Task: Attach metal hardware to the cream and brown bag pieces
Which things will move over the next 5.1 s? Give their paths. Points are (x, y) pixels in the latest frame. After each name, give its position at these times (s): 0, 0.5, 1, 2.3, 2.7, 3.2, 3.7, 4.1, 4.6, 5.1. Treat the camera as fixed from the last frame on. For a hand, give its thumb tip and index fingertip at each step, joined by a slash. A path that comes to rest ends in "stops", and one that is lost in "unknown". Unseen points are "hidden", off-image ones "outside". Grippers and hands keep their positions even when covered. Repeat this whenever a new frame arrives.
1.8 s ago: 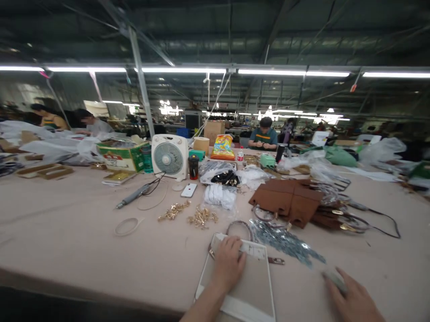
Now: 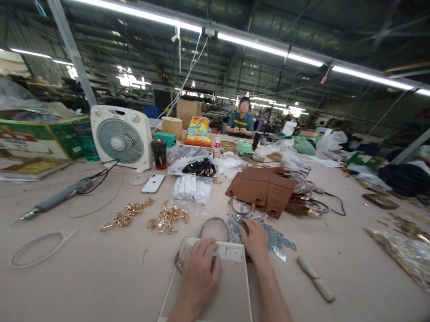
cream bag panel with brown handle: (206, 315) (208, 314) (217, 298) outside outside outside outside stops
small silver backing plate: hidden hidden hidden (262, 242) (246, 252) (244, 252) (243, 256) (237, 259) stops
left hand: (215, 255)/(219, 246) (216, 255)/(220, 247) (217, 253)/(220, 246) (242, 268)/(239, 253) (244, 264)/(241, 257) (243, 261)/(240, 258) (248, 270)/(241, 255) (248, 267)/(240, 253) (244, 266)/(239, 253) (244, 266)/(239, 254)
right hand: (242, 226)/(241, 219) (254, 242)/(251, 241) (261, 221)/(258, 222) (262, 243)/(260, 240) (249, 255)/(246, 251) (247, 255)/(244, 249) (248, 257)/(245, 254) (239, 256)/(236, 254) stops

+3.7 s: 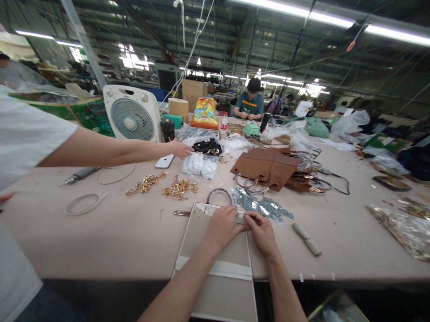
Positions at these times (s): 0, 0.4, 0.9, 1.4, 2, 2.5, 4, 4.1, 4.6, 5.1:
left hand: (246, 227)/(241, 216) (246, 224)/(240, 214) (243, 224)/(239, 214) (243, 224)/(239, 215) (242, 224)/(239, 215) (241, 224)/(239, 215) (217, 217)/(222, 214) (218, 216)/(222, 213) (217, 217)/(222, 212) (217, 220)/(223, 213)
right hand: (246, 216)/(244, 215) (239, 215)/(237, 215) (239, 215)/(237, 214) (239, 214)/(237, 215) (241, 215)/(238, 215) (241, 219)/(237, 216) (241, 219)/(240, 215) (244, 217)/(242, 213) (277, 201)/(272, 200) (263, 197)/(263, 197)

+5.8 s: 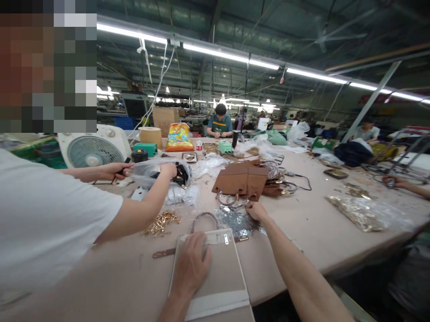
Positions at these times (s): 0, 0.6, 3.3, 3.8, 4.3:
cream bag panel with brown handle: (210, 302) (208, 300) hidden hidden (203, 291)
clear bag of white parts: (183, 196) (183, 196) (180, 215) (195, 202) (196, 201)
small silver backing plate: hidden (246, 214) hidden hidden (232, 246)
left hand: (206, 247)/(208, 237) (206, 246)/(208, 237) (188, 234)/(176, 214) (190, 217)/(188, 200) (189, 214)/(187, 197)
right hand: (243, 207)/(247, 210) (248, 221)/(248, 220) unknown

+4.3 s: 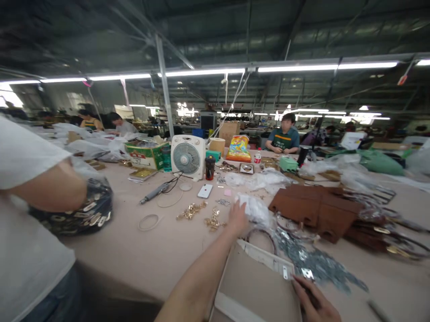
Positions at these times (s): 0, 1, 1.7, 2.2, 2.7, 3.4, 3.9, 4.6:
cream bag panel with brown handle: (254, 304) outside outside outside outside outside outside outside
small silver backing plate: (294, 277) (299, 273) (263, 261) (261, 262) (263, 264) stops
left hand: (246, 221)/(246, 204) (271, 280)/(261, 252) (268, 281)/(261, 259) (266, 277)/(261, 258) (258, 270)/(263, 257) (257, 266)/(262, 262) stops
right hand: (298, 286)/(295, 278) (297, 278)/(296, 271) (265, 260)/(261, 259) (264, 262)/(260, 260) (266, 263)/(262, 257) (268, 266)/(264, 262) (270, 267)/(263, 262) (325, 264)/(322, 260)

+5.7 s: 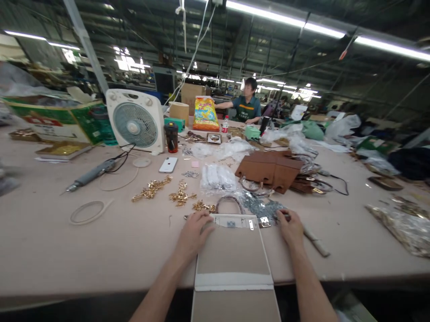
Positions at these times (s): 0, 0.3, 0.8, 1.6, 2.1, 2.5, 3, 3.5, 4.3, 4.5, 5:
grey wrapped rod tool: (315, 241) (315, 241) (315, 241) (315, 241) (315, 241) (315, 241) (310, 234) (320, 232) (268, 227) (265, 226) (259, 215)
small silver backing plate: (279, 213) (281, 211) (279, 209) (209, 222) stops
left hand: (212, 227)/(215, 221) (213, 225)/(215, 222) (213, 226)/(213, 225) (216, 230)/(213, 220) (214, 229)/(213, 219) (217, 227)/(213, 213) (236, 237)/(244, 227) (257, 241)/(255, 227) (256, 238)/(255, 228) (256, 236)/(255, 227) (257, 234)/(252, 216)
right hand: (278, 210)/(279, 212) (280, 211)/(279, 210) (277, 208)/(278, 206) (210, 221)/(208, 221) (212, 222)/(210, 221) (232, 217)/(230, 207) (304, 229)/(311, 223) (336, 225)/(319, 221) (277, 216)/(271, 225) (269, 215)/(263, 225) (260, 202)/(255, 210)

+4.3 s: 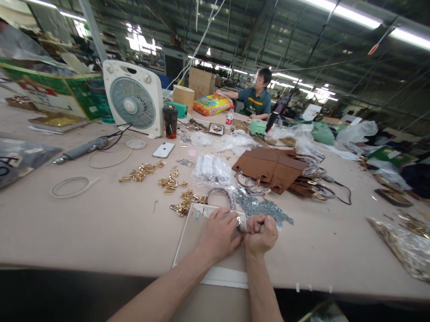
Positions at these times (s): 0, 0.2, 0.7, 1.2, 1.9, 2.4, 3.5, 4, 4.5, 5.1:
grey wrapped rod tool: (255, 227) (253, 226) (248, 213) (255, 210) (248, 211) (251, 213) (255, 226) (252, 227) (245, 217) (230, 220)
left hand: (242, 237)/(241, 226) (242, 235)/(242, 226) (243, 233)/(241, 213) (245, 235)/(239, 211) (244, 234)/(239, 212) (244, 234)/(238, 211) (218, 223)/(222, 213) (215, 221)/(221, 218) (213, 221)/(218, 218) (213, 222)/(217, 217)
right hand: (267, 217)/(259, 225) (258, 215)/(250, 225) (251, 199)/(245, 207) (266, 197)/(259, 203) (250, 194)/(246, 205) (256, 196)/(251, 209) (267, 214)/(258, 222) (260, 215)/(252, 223) (255, 199)/(245, 208) (242, 208)/(231, 216)

